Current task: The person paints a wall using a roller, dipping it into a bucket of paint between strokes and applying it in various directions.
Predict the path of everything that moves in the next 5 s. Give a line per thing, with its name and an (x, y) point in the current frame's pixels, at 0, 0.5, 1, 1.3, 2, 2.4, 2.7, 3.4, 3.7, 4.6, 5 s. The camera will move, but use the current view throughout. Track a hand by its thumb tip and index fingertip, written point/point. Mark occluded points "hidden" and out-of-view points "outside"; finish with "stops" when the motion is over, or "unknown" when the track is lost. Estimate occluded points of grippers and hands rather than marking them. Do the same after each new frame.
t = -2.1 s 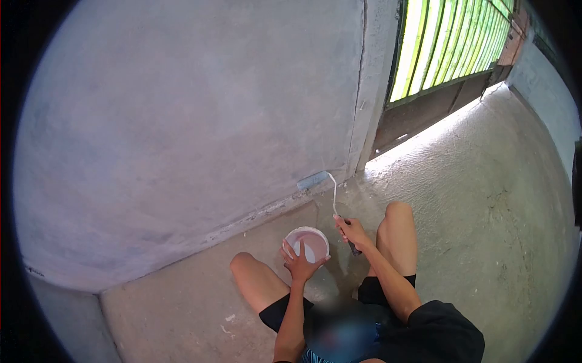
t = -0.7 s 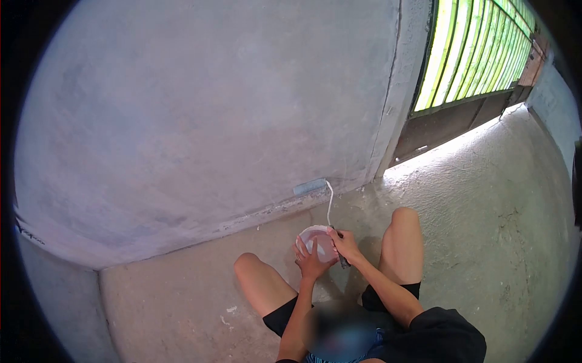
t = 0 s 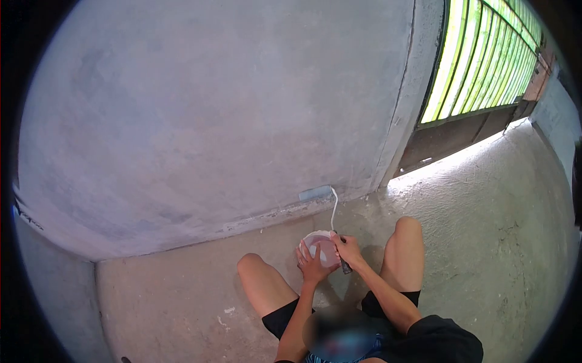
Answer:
small paint roller with black handle: (335, 208) (335, 181) (334, 177) (330, 175) (322, 206) (317, 212) (316, 215) (316, 217) (314, 216) (315, 211) (336, 207)
right hand: (333, 234)/(332, 245) (334, 221)/(334, 231) (332, 218)/(333, 229) (329, 216)/(325, 224) (320, 234)/(319, 246) (316, 233)/(315, 246) (315, 231)/(315, 243) (313, 230)/(313, 242) (311, 229)/(311, 241) (315, 231)/(312, 240) (337, 226)/(333, 234)

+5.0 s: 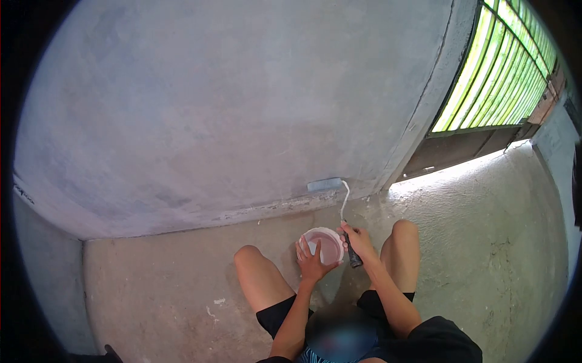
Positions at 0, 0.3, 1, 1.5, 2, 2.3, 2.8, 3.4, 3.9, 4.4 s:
small paint roller with black handle: (344, 205) (340, 209) (361, 203) (358, 205) (351, 207) (352, 207) (350, 208) (371, 198) stops
right hand: (344, 224)/(338, 232) (337, 221)/(333, 230) (359, 223)/(354, 231) (356, 220)/(352, 229) (348, 224)/(345, 233) (346, 222)/(342, 231) (347, 224)/(344, 231) (371, 216)/(364, 224) stops

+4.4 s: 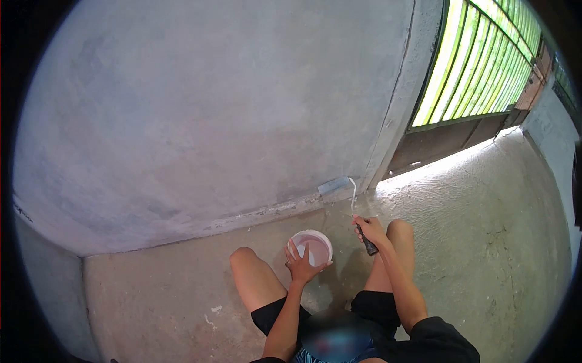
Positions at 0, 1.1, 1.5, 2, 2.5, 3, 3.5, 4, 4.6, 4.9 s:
small paint roller with black handle: (353, 201) (317, 209) (316, 210) (298, 218) (294, 217) (292, 216) (292, 215) (277, 193) (236, 110) (325, 78)
left hand: (329, 266)/(307, 244) (325, 266)/(306, 243) (325, 267)/(306, 244) (326, 266)/(299, 241) (324, 268)/(297, 243) (319, 265)/(294, 243) (323, 264)/(295, 241) (313, 251)/(300, 238) (328, 266)/(306, 244) (328, 266)/(307, 245)
right hand: (354, 215)/(352, 226) (315, 222)/(312, 233) (315, 225)/(312, 236) (296, 228)/(294, 238) (292, 232)/(295, 239) (290, 230)/(289, 241) (290, 232)/(290, 244) (273, 228)/(275, 246) (237, 159)/(237, 177) (326, 123)/(308, 132)

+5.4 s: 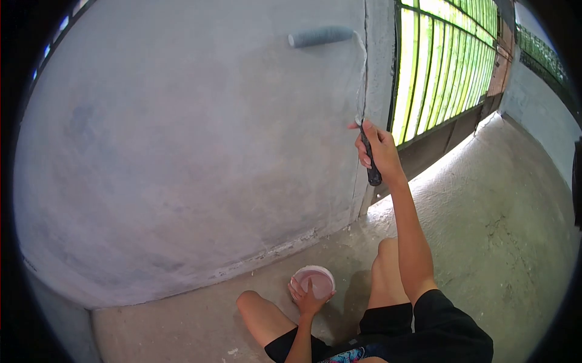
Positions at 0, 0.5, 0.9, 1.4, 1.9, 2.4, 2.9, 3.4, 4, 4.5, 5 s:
small paint roller with black handle: (361, 86) (349, 218) (332, 249) (324, 281) (316, 297) (306, 314) (275, 320) (262, 323) stops
small white-pink paint bucket: (313, 285) (314, 283) (317, 280) (321, 278) (312, 288) (285, 313) (274, 311) (266, 310) stops
left hand: (334, 295)/(310, 279) (334, 295)/(309, 279) (334, 296)/(307, 276) (328, 296)/(300, 276) (299, 300)/(297, 302) (271, 326)/(267, 324) (257, 317)/(253, 316) (254, 312)/(252, 306) (252, 303)/(251, 295) stops
right hand: (369, 121)/(352, 131) (355, 245)/(348, 257) (346, 276)/(347, 285) (355, 292)/(358, 290) (348, 307)/(351, 306) (334, 321)/(338, 320) (307, 330)/(308, 325) (288, 343)/(287, 332) (282, 336)/(279, 327) stops

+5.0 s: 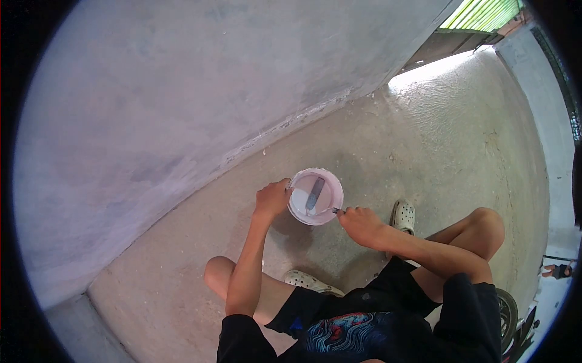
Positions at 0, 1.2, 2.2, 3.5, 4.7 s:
small paint roller with black handle: (317, 210) (313, 211) (313, 211) (343, 176) (339, 178)
left hand: (292, 191)/(288, 182) (293, 191)/(288, 183) (292, 190)/(288, 184) (243, 193)/(239, 194) (312, 257)/(304, 241)
right hand: (352, 225)/(348, 219) (347, 227)/(343, 223) (343, 228)/(340, 224) (401, 188)/(400, 189) (379, 194)/(379, 186)

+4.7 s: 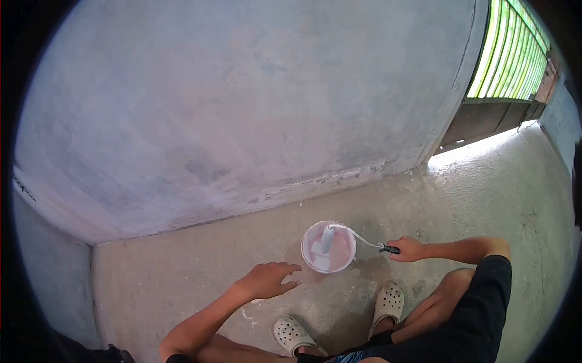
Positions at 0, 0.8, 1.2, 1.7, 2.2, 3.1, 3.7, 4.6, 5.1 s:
small paint roller with black handle: (356, 235) (362, 239) (364, 239) (364, 238) (366, 238) (366, 236) (364, 228) (275, 129) (259, 120)
right hand: (391, 258)/(393, 251) (397, 251)/(398, 247) (397, 251)/(398, 248) (396, 250)/(398, 247) (398, 247)/(401, 244) (399, 244)/(403, 242) (395, 245)/(399, 242) (280, 195)/(290, 208) (256, 196)/(257, 198)

